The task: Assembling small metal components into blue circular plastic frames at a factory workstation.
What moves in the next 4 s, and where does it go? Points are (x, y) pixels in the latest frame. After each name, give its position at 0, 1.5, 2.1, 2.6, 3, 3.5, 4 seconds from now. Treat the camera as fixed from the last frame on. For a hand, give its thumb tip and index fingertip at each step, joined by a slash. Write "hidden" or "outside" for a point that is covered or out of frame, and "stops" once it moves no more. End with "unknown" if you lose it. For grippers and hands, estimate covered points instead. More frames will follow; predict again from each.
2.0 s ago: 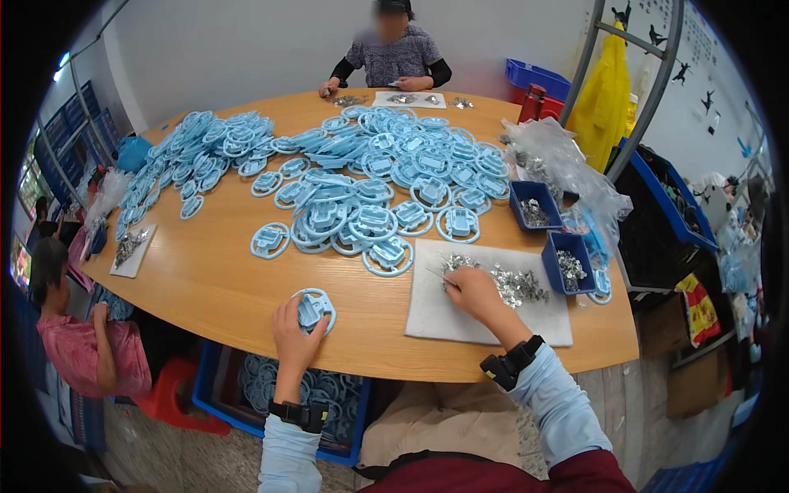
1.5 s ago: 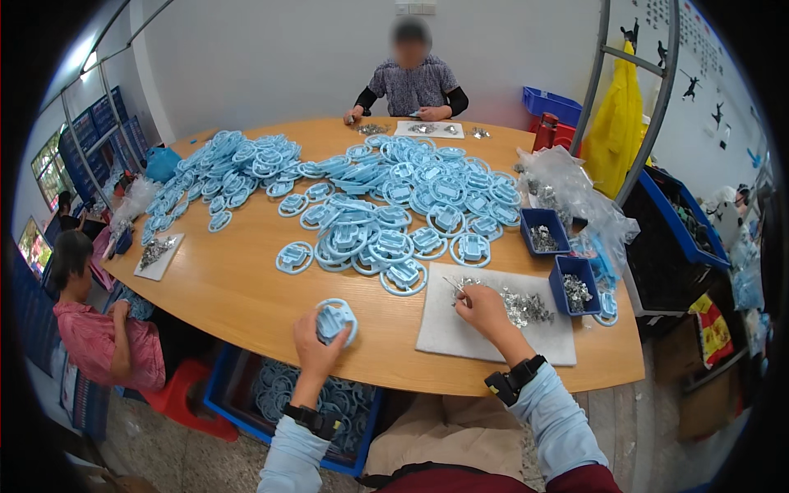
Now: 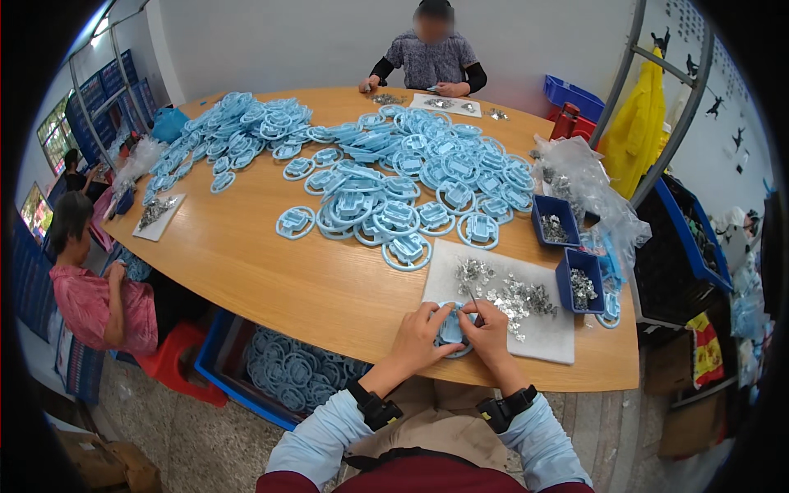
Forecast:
light blue circular plastic frame: (452, 330) (452, 332) (442, 357) (447, 361) (439, 315) (450, 338) (451, 339)
thin metal hand tool: (473, 303) (461, 306) (473, 313) (475, 319) (488, 286) (471, 276) (476, 300)
left hand: (459, 346)/(451, 304) (454, 346)/(453, 306) (447, 346)/(434, 325) (444, 347)/(450, 348) (427, 313)/(431, 310) (441, 352)/(439, 325) (455, 353)/(462, 321)
right hand: (461, 314)/(465, 311) (460, 315)/(459, 311) (450, 344)/(450, 331) (454, 347)/(453, 333) (484, 293)/(485, 285) (477, 288)/(481, 288) (473, 306)/(472, 300)

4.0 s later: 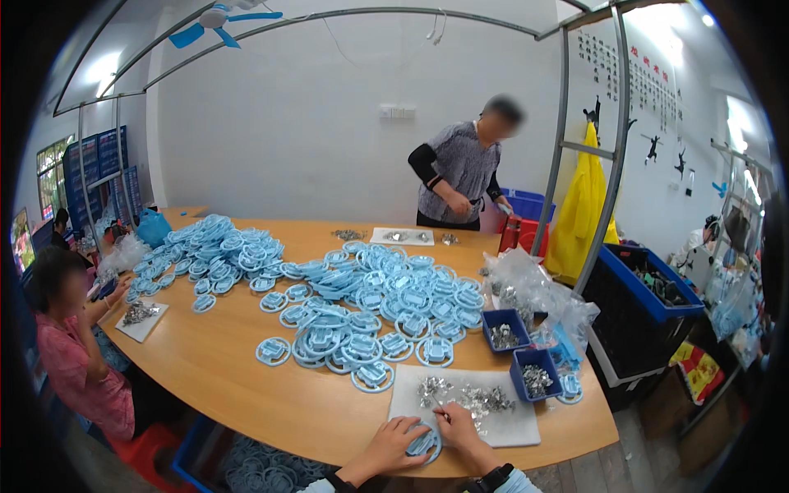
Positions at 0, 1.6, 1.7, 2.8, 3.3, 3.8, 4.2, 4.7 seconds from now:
thin metal hand tool: (440, 408) (439, 404) (433, 411) (417, 415) hidden hidden hidden (442, 431)
left hand: (426, 454)/(428, 427) (423, 450)/(412, 416) (423, 450)/(412, 416) (422, 448)/(412, 415) (423, 445)/(414, 415) (422, 446)/(415, 417) (422, 444)/(413, 415) (418, 450)/(413, 440)
right hand: (437, 413)/(436, 409) (435, 413)/(431, 408) (432, 413)/(428, 409) (420, 433)/(417, 419) (430, 445)/(421, 427) (430, 447)/(424, 427) (429, 444)/(422, 428) (437, 441)/(435, 435)

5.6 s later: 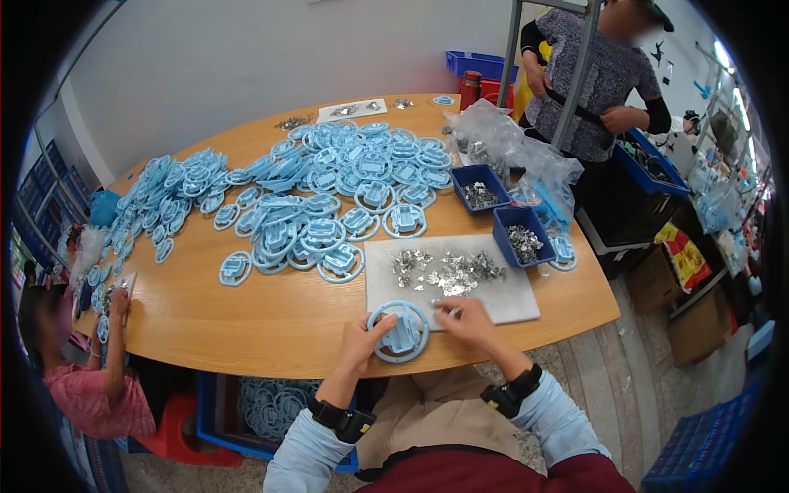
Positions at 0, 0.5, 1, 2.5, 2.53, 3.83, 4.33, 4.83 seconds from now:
thin metal hand tool: (444, 308) (461, 245) (455, 250) (436, 269) (436, 269) (434, 261) stops
left hand: (392, 320)/(392, 318) (400, 338)/(382, 311) (394, 339)/(380, 318) (336, 361)/(312, 347) (335, 360)/(312, 346) (351, 349)/(332, 337) (345, 351)/(324, 340) (337, 346)/(329, 337)
right hand: (442, 310)/(439, 308) (463, 261)/(469, 262) (460, 266)/(462, 265) (450, 282)/(450, 275) (449, 282)/(449, 275) (441, 276)/(443, 274) stops

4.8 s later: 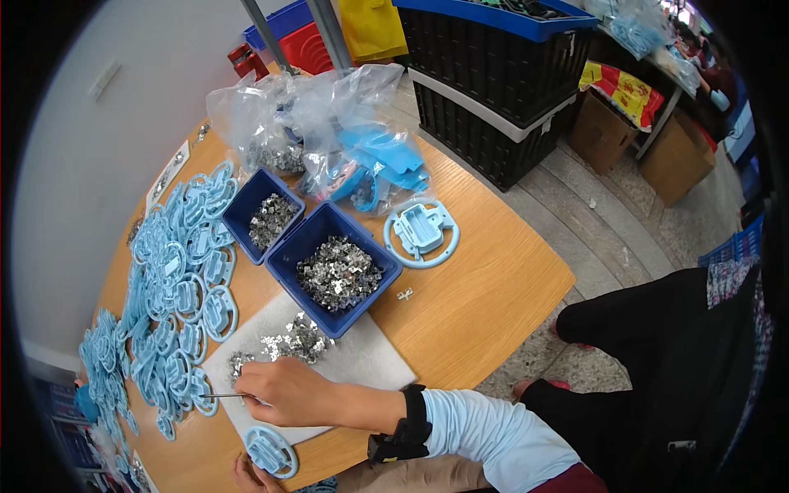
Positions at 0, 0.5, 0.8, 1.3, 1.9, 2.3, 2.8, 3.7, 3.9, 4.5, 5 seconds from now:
thin metal hand tool: (229, 396) (228, 393) (220, 397) (221, 401) (248, 398) hidden hidden hidden hidden hidden (662, 208)
left hand: (255, 465)/(246, 455) (256, 465)/(249, 457) (260, 464)/(247, 455) (260, 466)/(247, 455) (261, 458)/(248, 448) (271, 433)/(257, 421) (268, 445)/(237, 426) (275, 440)/(252, 419) (275, 439)/(252, 418) (268, 449)/(248, 436) (270, 454)/(251, 436)
right hand: (251, 398)/(252, 393) (253, 395)/(255, 392) (249, 398)/(253, 394) (249, 401)/(253, 398) (275, 393)/(276, 385) (285, 372)/(287, 368) unknown

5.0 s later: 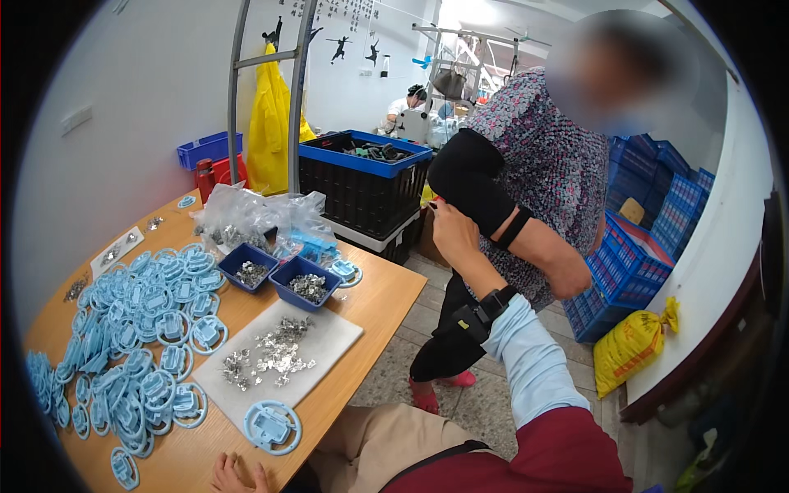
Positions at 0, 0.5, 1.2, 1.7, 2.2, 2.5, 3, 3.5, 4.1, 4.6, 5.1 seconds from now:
thin metal hand tool: (434, 206) (498, 259) (455, 313) (455, 328) (495, 335) (510, 334) (503, 333) (499, 348) (464, 348) (501, 339) (627, 285)
right hand: (441, 216)/(441, 207) (490, 255)/(490, 244) (451, 312)/(453, 310) (453, 326)/(457, 325) (500, 334)/(502, 324) (521, 336)/(529, 321) (510, 333)/(517, 320) (505, 343)/(509, 337) (463, 347)/(468, 346) (504, 338)/(504, 333) (626, 275)/(614, 278)

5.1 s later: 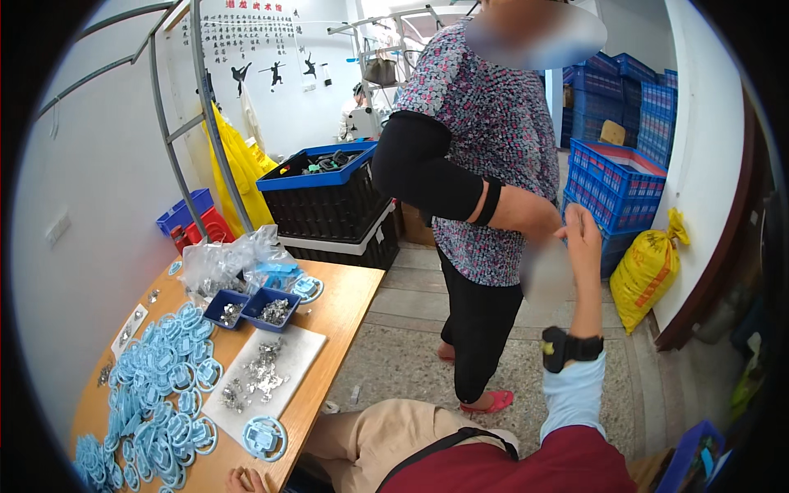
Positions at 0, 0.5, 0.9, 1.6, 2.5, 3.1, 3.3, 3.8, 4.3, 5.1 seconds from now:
thin metal hand tool: (579, 218) (585, 206) (551, 262) (357, 265) (351, 231) (347, 213) (353, 224) (391, 114) (412, 180) (441, 279)
left hand: (246, 473)/(236, 471) (247, 474)/(239, 475) (250, 474)/(243, 475) (257, 481)/(245, 478) (259, 489)/(249, 488) (257, 491)/(249, 490) (259, 492)/(250, 491) (258, 491)/(250, 490) (255, 489)/(247, 488) (249, 486)/(241, 487)
right hand: (572, 208)/(563, 215) (589, 212)/(589, 206) (543, 251)/(542, 244) (365, 267)/(367, 270) (381, 156)/(383, 150) (355, 214)/(355, 209) (357, 222)/(359, 217) (376, 109)/(384, 83) (422, 211)/(422, 209) (453, 272)/(454, 264)

